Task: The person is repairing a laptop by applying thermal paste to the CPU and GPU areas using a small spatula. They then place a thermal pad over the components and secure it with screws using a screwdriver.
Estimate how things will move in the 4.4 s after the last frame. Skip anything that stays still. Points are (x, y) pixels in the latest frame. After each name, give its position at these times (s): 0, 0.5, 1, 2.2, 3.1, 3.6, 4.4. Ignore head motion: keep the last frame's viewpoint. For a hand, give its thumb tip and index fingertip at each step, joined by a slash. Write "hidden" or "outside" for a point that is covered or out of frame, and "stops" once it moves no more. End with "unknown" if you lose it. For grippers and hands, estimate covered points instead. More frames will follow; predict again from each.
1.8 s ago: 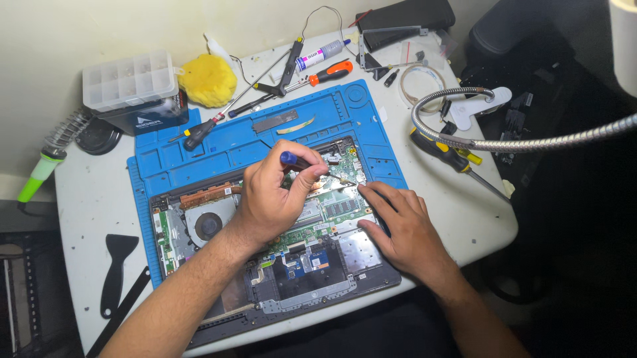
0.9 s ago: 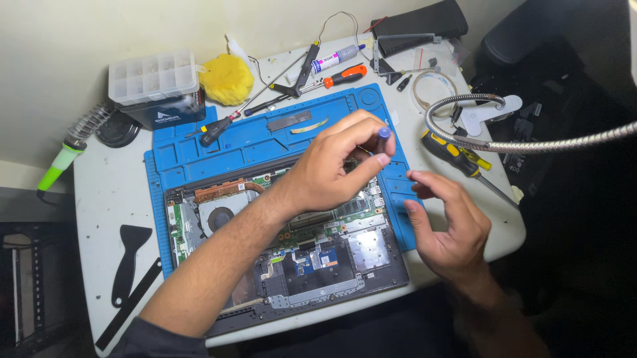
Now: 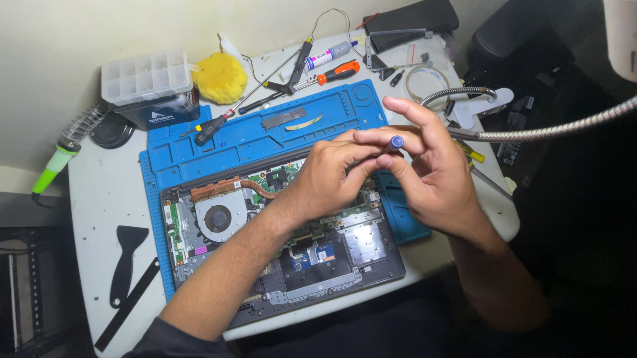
black precision screwdriver with blue cap: (388, 151) (386, 153) (379, 148) (280, 189) (287, 281) (275, 282) (275, 290)
left hand: (381, 161)/(388, 155) (381, 163)/(381, 159) (378, 158)/(364, 165) (283, 179)/(272, 181) (285, 282)/(272, 285) (268, 289)/(256, 289) (273, 300)/(254, 299)
right hand: (379, 153)/(388, 100) (373, 161)/(404, 111) (365, 150)/(401, 127) (403, 206)/(420, 187) (349, 257)/(349, 251) (333, 265)/(338, 253) (338, 266)/(335, 262)

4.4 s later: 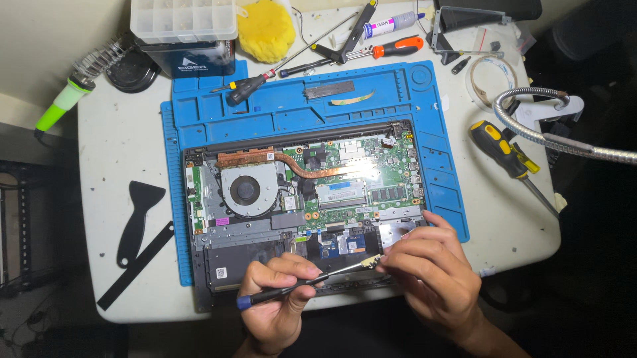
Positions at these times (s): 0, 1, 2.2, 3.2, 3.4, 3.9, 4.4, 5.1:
black precision screwdriver with blue cap: (313, 281) (309, 277) (255, 272) (288, 301) (287, 301) (286, 285) (228, 227) (275, 126)
left hand: (309, 290)/(287, 286) (305, 282)/(288, 277) (231, 284)/(220, 281) (267, 314)/(250, 308) (268, 316)/(252, 310) (267, 300)/(249, 298) (216, 234)/(198, 231) (268, 115)/(262, 118)
right hand: (387, 266)/(383, 261) (381, 260)/(370, 263) (389, 254)/(395, 243) (385, 263)/(396, 243) (384, 260)/(397, 242) (379, 261)/(400, 230) (355, 240)/(349, 192) (334, 222)/(333, 160)

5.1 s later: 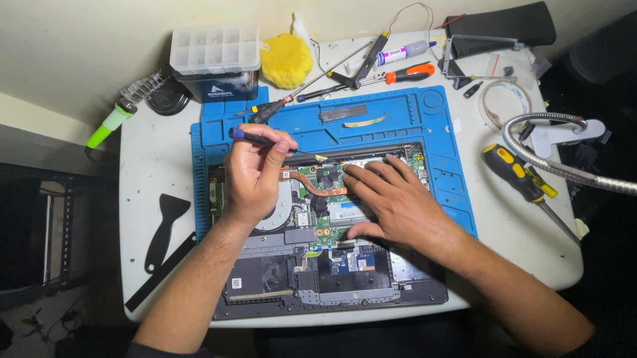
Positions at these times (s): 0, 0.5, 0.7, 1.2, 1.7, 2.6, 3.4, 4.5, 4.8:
black precision screwdriver with blue cap: (291, 149) (299, 149) (313, 142) (343, 134) (348, 142) (352, 141) (349, 133) (336, 136) (321, 143)
left hand: (284, 139)/(279, 142) (299, 139)/(293, 138) (320, 135)/(312, 119) (354, 117)/(366, 95) (342, 126)/(328, 102) (346, 140)/(348, 132) (354, 135)/(339, 139) (339, 128)/(335, 129) (323, 137)/(319, 136)
right hand: (344, 239)/(346, 180) (346, 239)/(347, 181) (347, 238)/(347, 181) (364, 207)/(349, 181) (372, 132)/(383, 63) (343, 144)/(356, 93) (339, 126)/(387, 119) (399, 167)/(398, 156) (403, 161)/(398, 153)

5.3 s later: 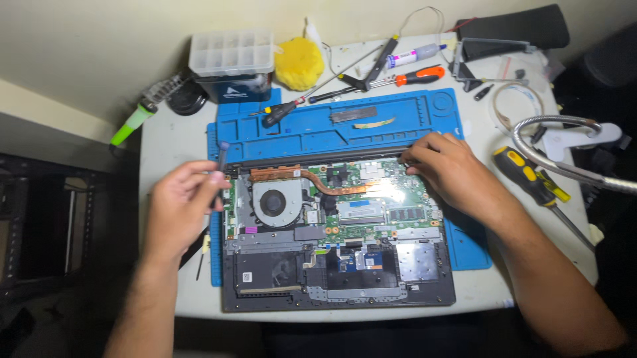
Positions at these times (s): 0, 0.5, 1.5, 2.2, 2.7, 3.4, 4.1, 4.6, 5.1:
black precision screwdriver with blue cap: (216, 194) (198, 217) (204, 230) (209, 214) stops
black laptop cable with white connector: (403, 159) (406, 158) (417, 155) (408, 157) (412, 150) (414, 158) stops
left hand: (219, 177)/(221, 169) (203, 187)/(199, 183) (203, 195)/(200, 189) (400, 158)/(406, 154) (403, 152)/(407, 147) (407, 157)/(413, 152) (407, 158)/(414, 157) (415, 154)/(420, 155) (412, 156)/(414, 157)
right hand: (409, 172)/(404, 162) (426, 175)/(410, 159) (420, 160)/(423, 145) (415, 168)/(413, 161) (416, 158)/(419, 146) (423, 170)/(423, 165) (421, 169)/(420, 163) (432, 159)/(430, 151) (434, 159)/(432, 151)

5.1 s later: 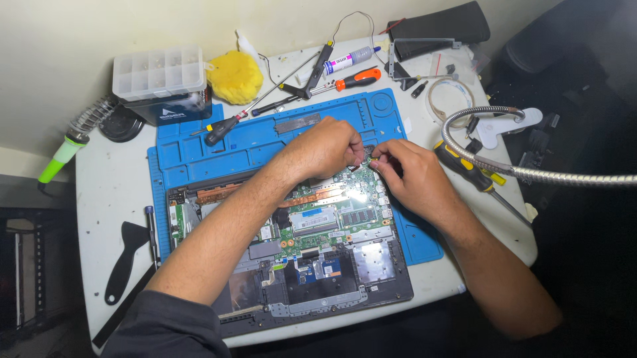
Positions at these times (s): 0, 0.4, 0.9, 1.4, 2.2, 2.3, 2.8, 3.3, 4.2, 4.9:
right hand: (376, 162)/(373, 155) (377, 164)/(373, 155) (359, 175)/(363, 157) (359, 169)/(368, 148) (360, 166)/(374, 145) (362, 169)/(375, 145) (373, 168)/(377, 154) (366, 170)/(363, 160) (367, 179)/(362, 174) (369, 179)/(365, 173)

